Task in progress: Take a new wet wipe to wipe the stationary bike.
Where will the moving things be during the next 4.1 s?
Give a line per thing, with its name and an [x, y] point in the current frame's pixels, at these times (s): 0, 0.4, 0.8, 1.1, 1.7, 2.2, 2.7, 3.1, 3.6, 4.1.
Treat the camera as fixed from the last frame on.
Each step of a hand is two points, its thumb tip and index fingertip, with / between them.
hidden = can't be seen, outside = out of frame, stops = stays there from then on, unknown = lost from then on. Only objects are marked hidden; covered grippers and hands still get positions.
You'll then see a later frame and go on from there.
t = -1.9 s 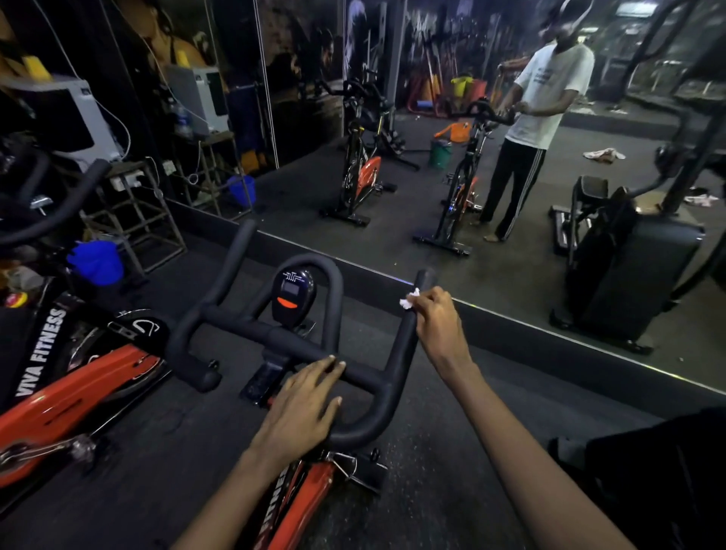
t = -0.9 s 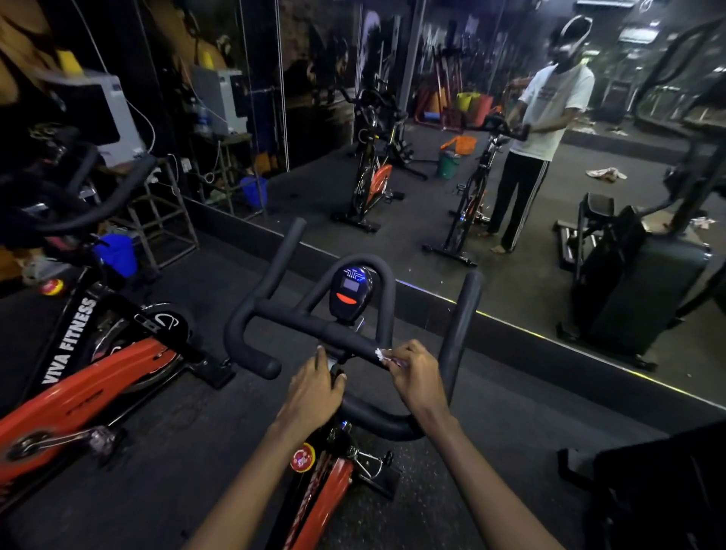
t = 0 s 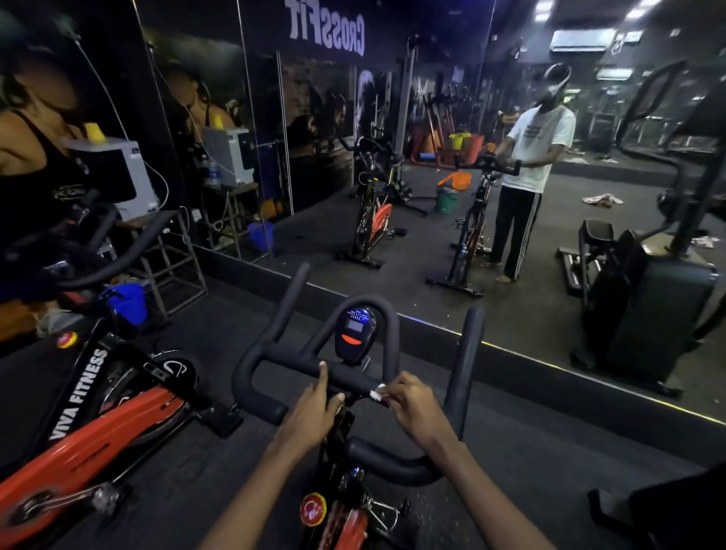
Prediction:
small white wet wipe: [378, 394] [368, 387] [355, 384] [332, 403] [321, 427] [382, 370] [384, 341] [385, 324] [381, 313] [365, 297]
left hand: [342, 395]/[319, 357] [333, 416]/[314, 374] [333, 419]/[324, 397] [300, 408]/[301, 404] [304, 387]/[298, 354] [320, 380]/[317, 362] [317, 368]/[301, 339] [319, 364]/[307, 335] stops
right hand: [385, 394]/[377, 390] [367, 390]/[362, 384] [355, 390]/[350, 384] [335, 407]/[332, 409] [337, 422]/[319, 427] [388, 371]/[380, 366] [394, 348]/[385, 338] [392, 328]/[388, 322] [390, 311]/[383, 305] [376, 295]/[365, 290]

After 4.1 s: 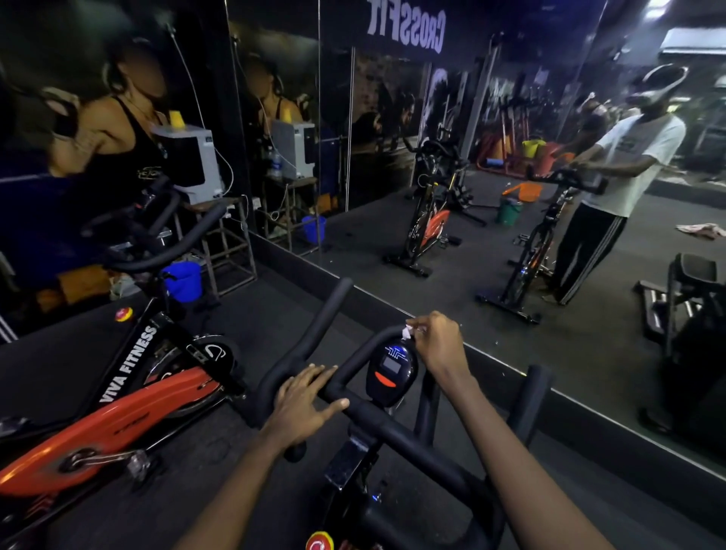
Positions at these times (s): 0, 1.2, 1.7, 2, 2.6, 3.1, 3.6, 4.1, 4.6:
small white wet wipe: [407, 331] hidden hidden [356, 405] [371, 359] [336, 403] [304, 383] [289, 354] [297, 333]
left hand: [346, 400]/[335, 365] [311, 389]/[311, 360] [308, 392]/[311, 362] [328, 397]/[325, 364] [333, 399]/[328, 366] [282, 394]/[271, 364] [274, 390]/[269, 360] [273, 390]/[268, 361] [276, 383]/[272, 357]
right hand: [421, 331]/[408, 323] [348, 376]/[344, 369] [345, 401]/[337, 401] [364, 421]/[358, 417] [375, 376]/[374, 369] [338, 403]/[337, 409] [308, 379]/[305, 390] [289, 354]/[294, 356] [299, 335]/[300, 339]

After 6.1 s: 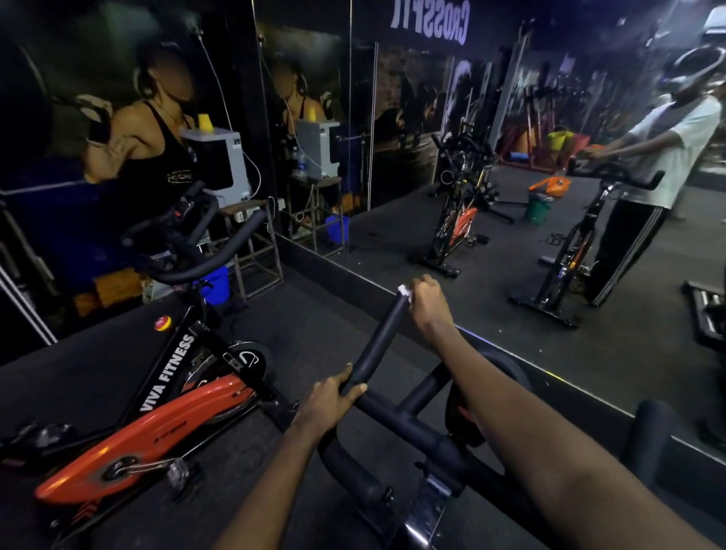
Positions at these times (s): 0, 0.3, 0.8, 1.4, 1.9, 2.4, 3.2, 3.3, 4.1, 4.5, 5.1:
small white wet wipe: [405, 293] [404, 296] [365, 348] [346, 377] [331, 407] [337, 448] [342, 484] [362, 501] [412, 531] outside outside
left hand: [364, 384]/[349, 361] [363, 385]/[349, 361] [335, 415]/[327, 391] [324, 447]/[317, 420] [301, 452]/[312, 433] [304, 435]/[318, 428] [335, 447]/[321, 415] [341, 455]/[322, 416] [367, 512]/[356, 465] outside outside
right hand: [408, 296]/[411, 300] [411, 300]/[410, 300] [373, 356]/[364, 359] [353, 379]/[345, 378] [344, 411]/[331, 413] [336, 450]/[330, 449] [351, 496]/[345, 492] [370, 509]/[360, 509] [422, 539]/[428, 542] outside outside

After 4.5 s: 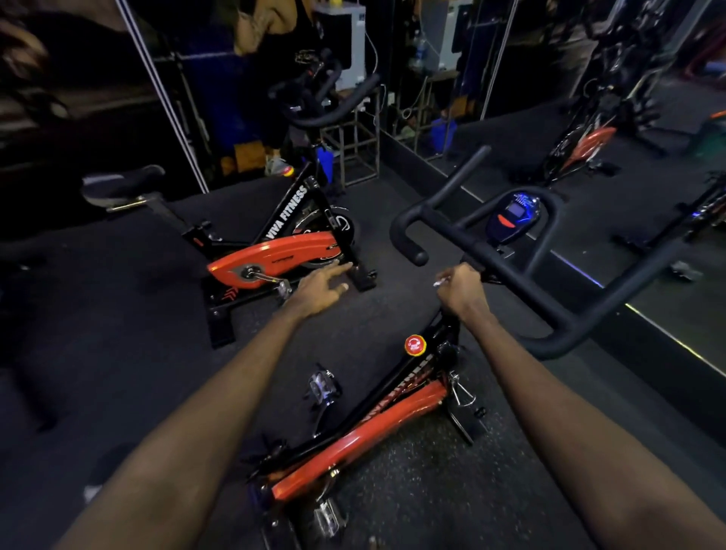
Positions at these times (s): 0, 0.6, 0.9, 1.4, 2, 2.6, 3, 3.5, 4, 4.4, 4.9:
small white wet wipe: [439, 282] [368, 342] [288, 393] [204, 443] [152, 485] [90, 522] [80, 497] [103, 470] [178, 441] [201, 431] [218, 439]
left hand: [344, 287]/[348, 262] [240, 368]/[254, 339] [193, 437]/[208, 410] [136, 478]/[156, 443] [109, 478]/[131, 441] [107, 462]/[127, 445] [104, 454]/[119, 448] [107, 436]/[121, 437] [121, 458]/[147, 439] [139, 467]/[170, 437] [168, 454]/[194, 433]
right hand: [444, 286]/[439, 285] [371, 347]/[371, 345] [293, 408]/[287, 398] [209, 454]/[205, 447] [153, 496]/[151, 481] [86, 540]/[93, 520] [68, 512]/[82, 501] [94, 493]/[104, 472] [170, 461]/[184, 440] [195, 443]/[207, 435] [216, 450]/[220, 442]

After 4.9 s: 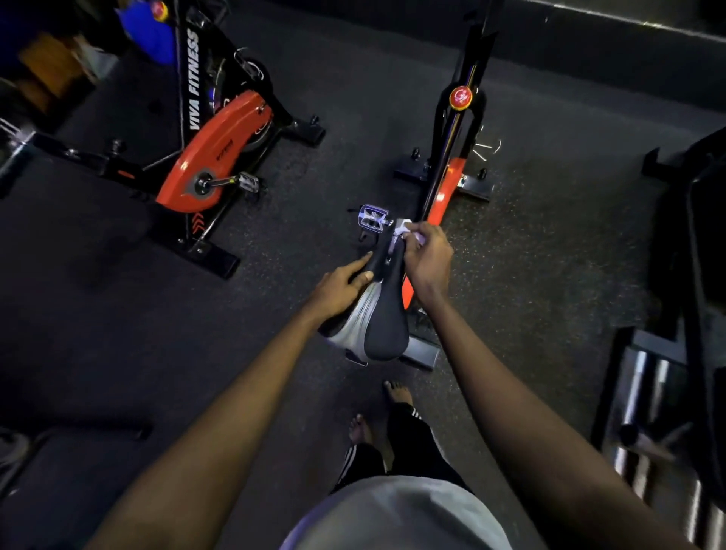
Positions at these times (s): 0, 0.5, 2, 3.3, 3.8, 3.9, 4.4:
small white wet wipe: [406, 230] [398, 303] [340, 271] outside outside outside outside
left hand: [371, 273]/[371, 252] [361, 284]/[360, 265] [251, 247]/[254, 225] outside outside outside outside
right hand: [414, 236]/[408, 233] [408, 311]/[398, 302] [338, 268]/[329, 258] outside outside outside outside

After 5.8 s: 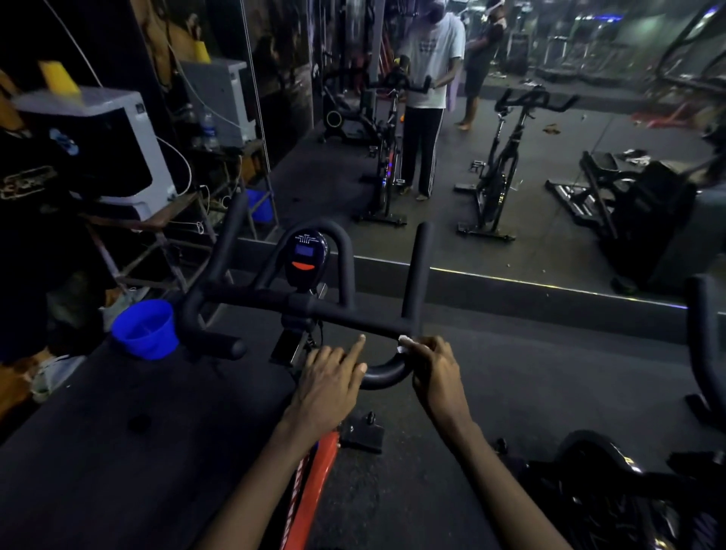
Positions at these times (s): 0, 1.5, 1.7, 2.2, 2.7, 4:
small white wet wipe: [405, 342] [420, 281] [421, 282] [426, 264] [428, 242] [374, 312]
left hand: [363, 363]/[360, 335] [413, 327]/[402, 302] [423, 322]/[409, 296] [423, 322]/[404, 303] [430, 319]/[405, 300] [334, 334]/[294, 310]
right hand: [414, 366]/[403, 339] [426, 294]/[418, 278] [430, 293]/[421, 279] [434, 268]/[426, 255] [440, 252]/[430, 239] [371, 317]/[359, 309]

